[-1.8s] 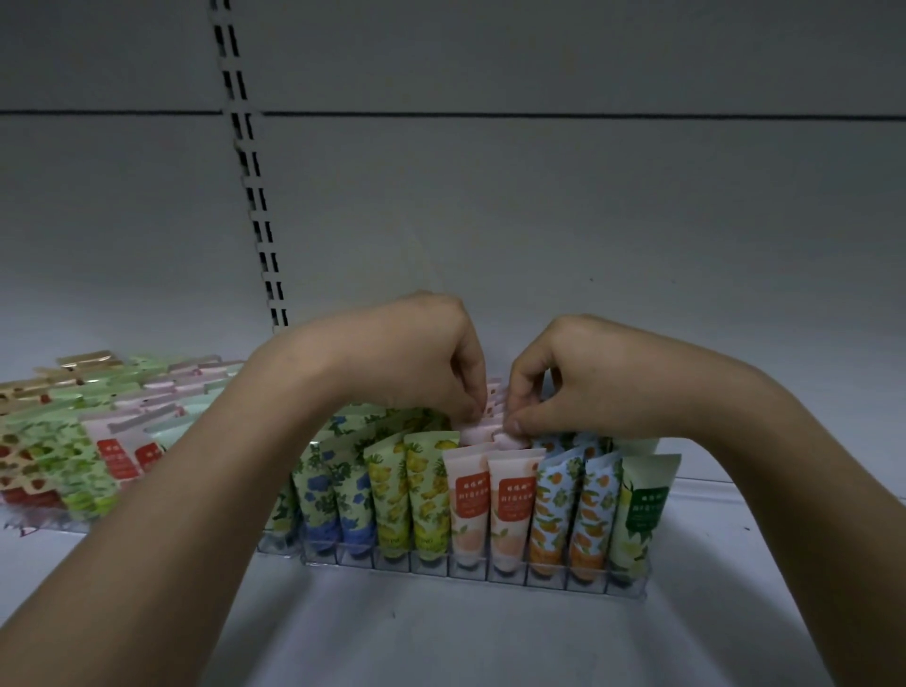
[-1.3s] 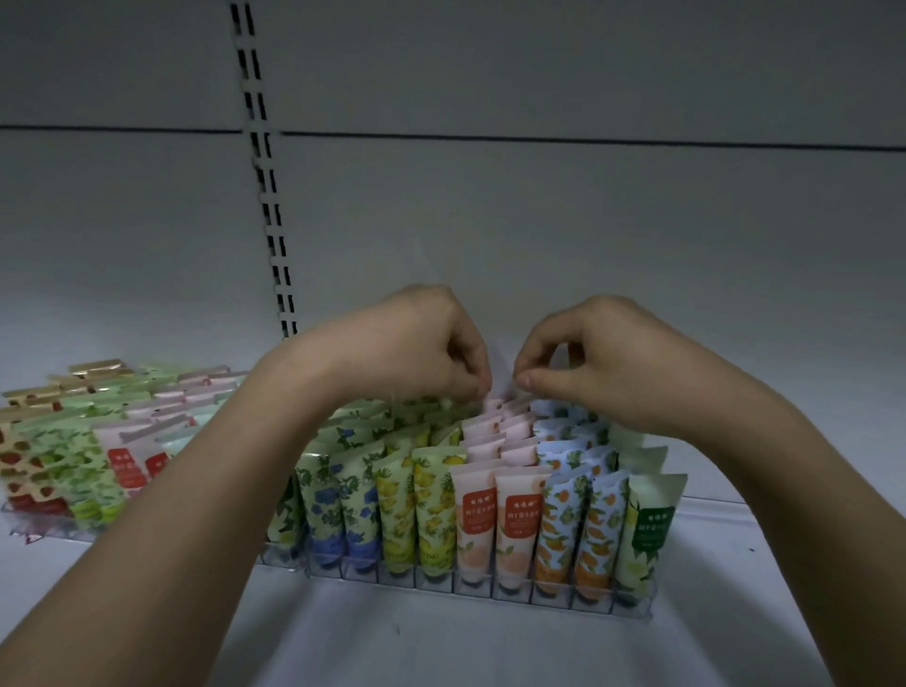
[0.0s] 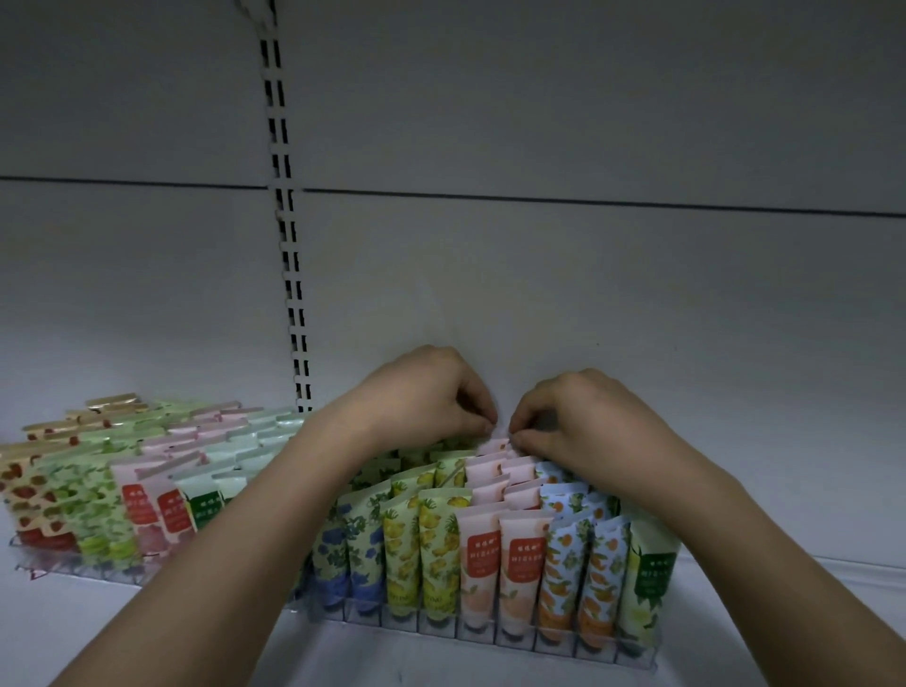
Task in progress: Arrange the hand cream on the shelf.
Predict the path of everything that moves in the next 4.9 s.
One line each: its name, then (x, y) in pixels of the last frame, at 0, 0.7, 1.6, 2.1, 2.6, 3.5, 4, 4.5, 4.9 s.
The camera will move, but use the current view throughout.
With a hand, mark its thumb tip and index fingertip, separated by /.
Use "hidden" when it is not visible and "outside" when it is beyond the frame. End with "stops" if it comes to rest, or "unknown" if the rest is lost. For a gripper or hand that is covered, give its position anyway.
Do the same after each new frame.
left hand: (493, 424)/(503, 419) (484, 422)/(491, 419) (508, 477)/(519, 475) (403, 454)/(418, 455) (401, 498)/(412, 489) (431, 442)/(438, 442) (427, 463)/(436, 468) (423, 443)/(429, 444) (419, 497)/(430, 489)
right hand: (509, 432)/(506, 433) (518, 421)/(512, 422) (511, 485)/(517, 488) (468, 419)/(467, 431) (442, 480)/(440, 488) (447, 416)/(443, 421) (434, 467)/(435, 469) (428, 452)/(433, 460) (418, 494)/(424, 493)

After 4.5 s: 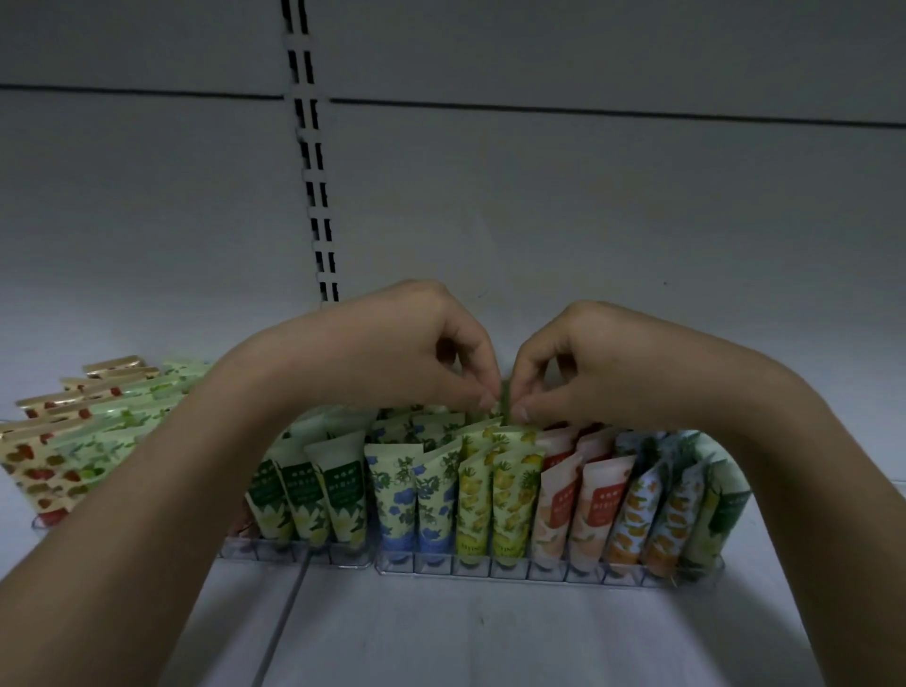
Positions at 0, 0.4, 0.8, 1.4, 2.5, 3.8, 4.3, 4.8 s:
left hand: (501, 398)/(508, 399) (502, 455)/(509, 445) (495, 385)/(508, 382) (487, 407)/(495, 398) (478, 378)/(492, 370) (481, 367)/(502, 359) (390, 412)/(406, 407) (399, 439)/(411, 437)
right hand: (505, 407)/(510, 415) (500, 452)/(506, 450) (517, 375)/(514, 381) (506, 400)/(502, 401) (516, 387)/(505, 383) (498, 361)/(493, 361) (412, 424)/(412, 430) (416, 445)/(428, 451)

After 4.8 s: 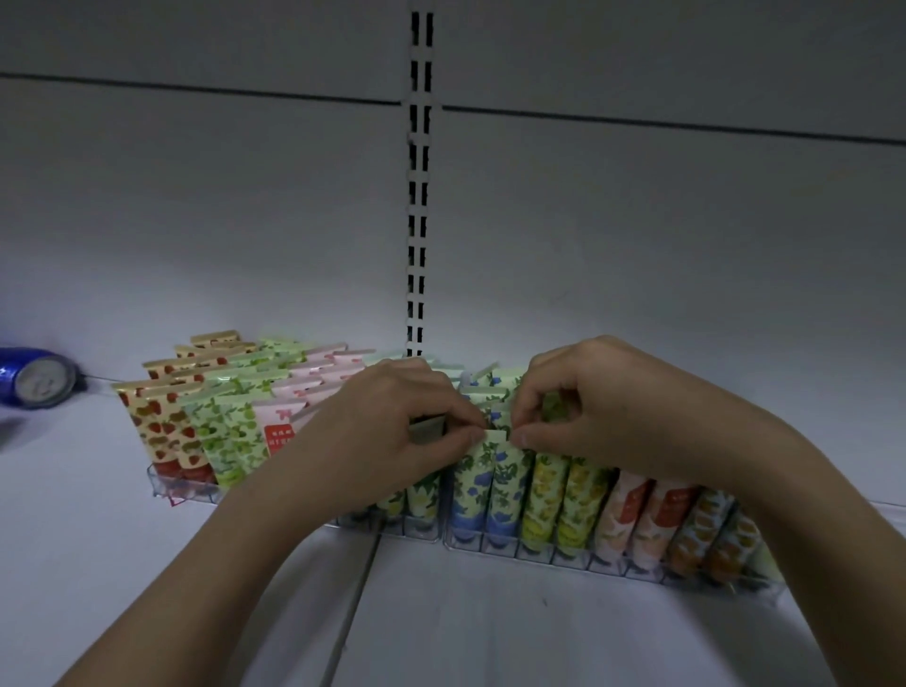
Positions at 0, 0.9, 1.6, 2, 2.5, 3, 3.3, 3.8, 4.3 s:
left hand: (489, 427)/(494, 426) (466, 337)/(483, 331) (495, 397)/(500, 400) (489, 400)/(501, 402) (487, 400)/(499, 402) (486, 377)/(494, 376) (488, 384)/(495, 385) (491, 370)/(497, 370) (494, 368)/(498, 365)
right hand: (504, 433)/(514, 440) (538, 367)/(536, 377) (499, 405)/(493, 402) (503, 414)/(493, 406) (497, 415)/(489, 409) (512, 385)/(503, 376) (501, 390)/(505, 388) (510, 368)/(509, 368) (509, 363)/(488, 360)

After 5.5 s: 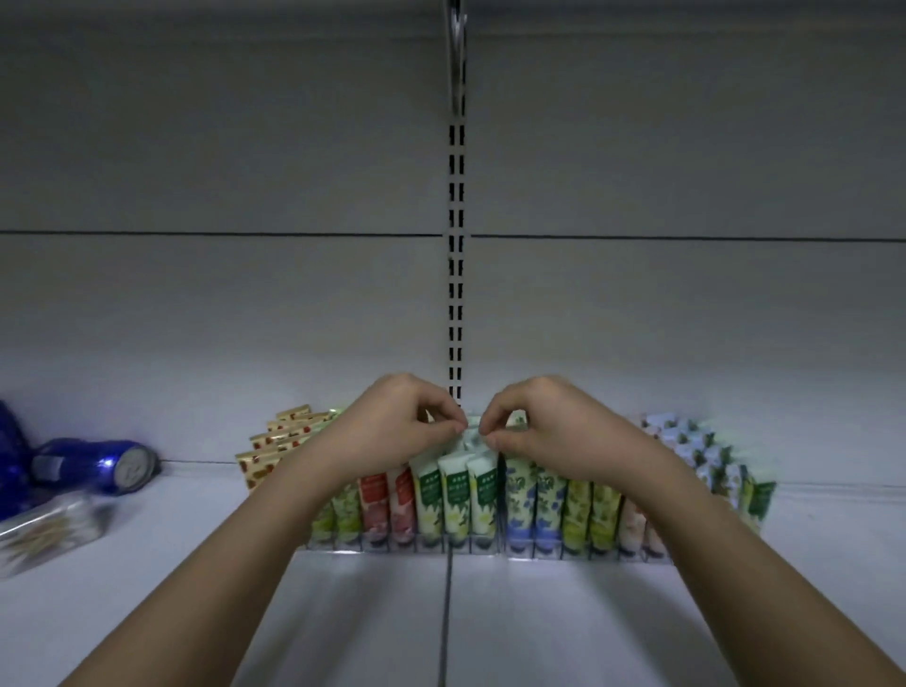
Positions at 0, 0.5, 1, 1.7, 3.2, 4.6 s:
left hand: (465, 426)/(472, 428) (446, 451)/(465, 441) (431, 457)/(437, 439) (454, 452)/(449, 452) (445, 432)/(444, 435) (428, 430)/(438, 427)
right hand: (482, 436)/(478, 435) (465, 462)/(462, 455) (475, 450)/(466, 442) (485, 457)/(476, 450) (481, 435)/(472, 432) (453, 432)/(458, 431)

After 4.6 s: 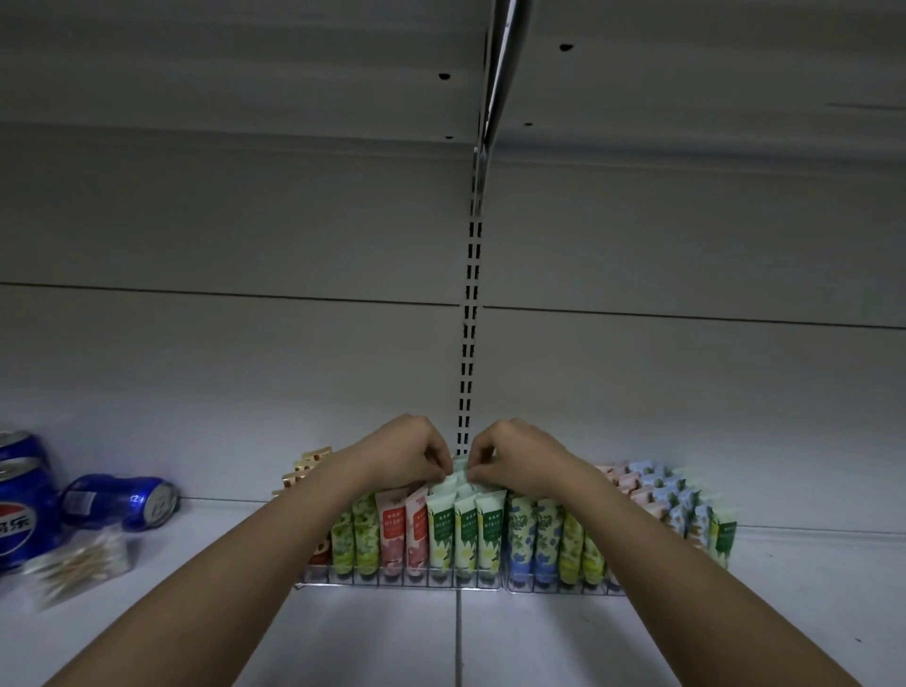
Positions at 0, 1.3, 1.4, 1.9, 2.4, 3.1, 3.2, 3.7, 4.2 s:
left hand: (443, 472)/(452, 469) (453, 464)/(460, 458) (455, 463)/(463, 460) (458, 461)/(465, 459) (450, 455)/(453, 449) (446, 454)/(455, 451) (445, 454)/(453, 450) (396, 475)/(399, 476) (398, 495)/(406, 487)
right hand: (466, 474)/(469, 473) (484, 471)/(480, 468) (485, 469)/(480, 469) (485, 466)/(480, 466) (480, 456)/(473, 455) (479, 451)/(470, 453) (478, 451)/(470, 453) (420, 475)/(420, 477) (401, 495)/(409, 496)

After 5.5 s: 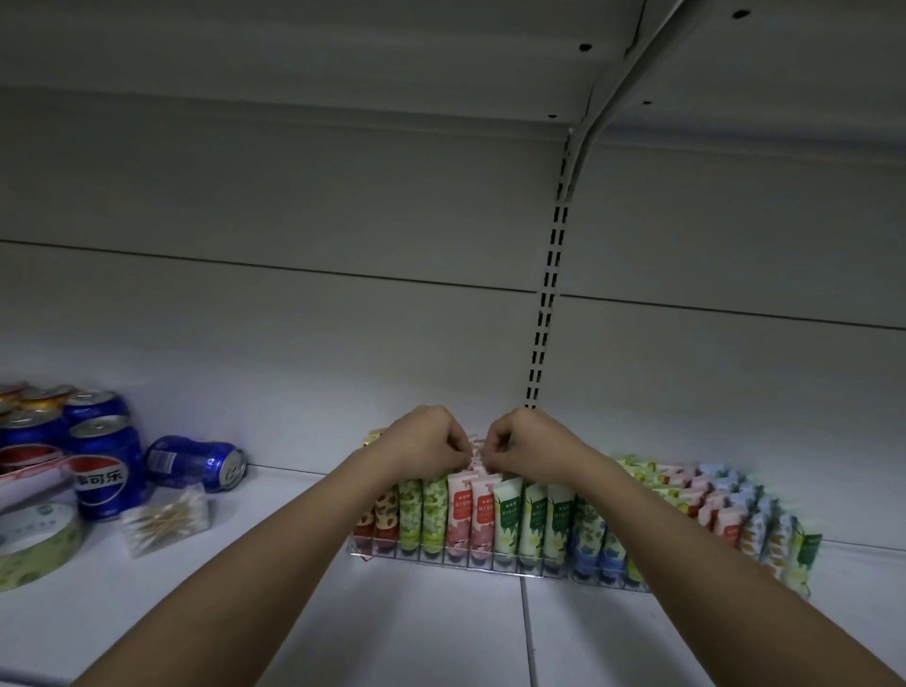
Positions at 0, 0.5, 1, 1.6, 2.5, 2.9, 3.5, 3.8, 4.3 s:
left hand: (467, 457)/(471, 460) (467, 446)/(471, 442) (462, 446)/(471, 442) (459, 432)/(467, 428) (446, 424)/(454, 420) (414, 458)/(420, 450) (411, 477)/(414, 469) (412, 468)/(419, 462) (413, 448)/(421, 447)
right hand: (485, 460)/(486, 465) (484, 449)/(483, 444) (481, 450)/(483, 452) (489, 433)/(484, 432) (472, 421)/(467, 418) (448, 452)/(444, 456) (431, 471)/(429, 473) (429, 464)/(429, 468) (438, 448)/(436, 453)

